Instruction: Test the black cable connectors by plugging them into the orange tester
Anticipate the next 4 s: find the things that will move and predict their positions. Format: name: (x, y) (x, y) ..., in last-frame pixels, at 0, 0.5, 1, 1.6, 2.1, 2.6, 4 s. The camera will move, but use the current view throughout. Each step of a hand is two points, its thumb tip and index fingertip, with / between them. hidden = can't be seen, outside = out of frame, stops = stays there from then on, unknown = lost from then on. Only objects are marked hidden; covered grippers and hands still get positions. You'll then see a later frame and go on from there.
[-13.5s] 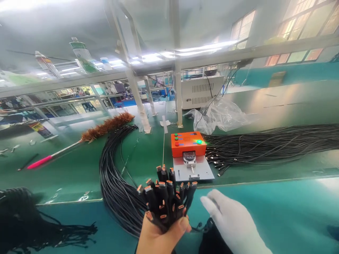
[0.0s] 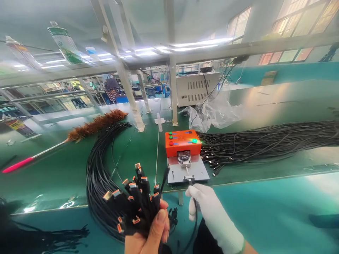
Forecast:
bundle of black cables with orange-tipped connectors: (137, 206) (145, 201) (153, 197) (142, 201) hidden hidden (142, 193)
right hand: (190, 187)/(188, 197) (188, 182)/(186, 191) (195, 195)/(194, 187) (191, 187)/(191, 197) (188, 184)/(186, 189) (195, 193)/(192, 187) (188, 193)/(190, 202)

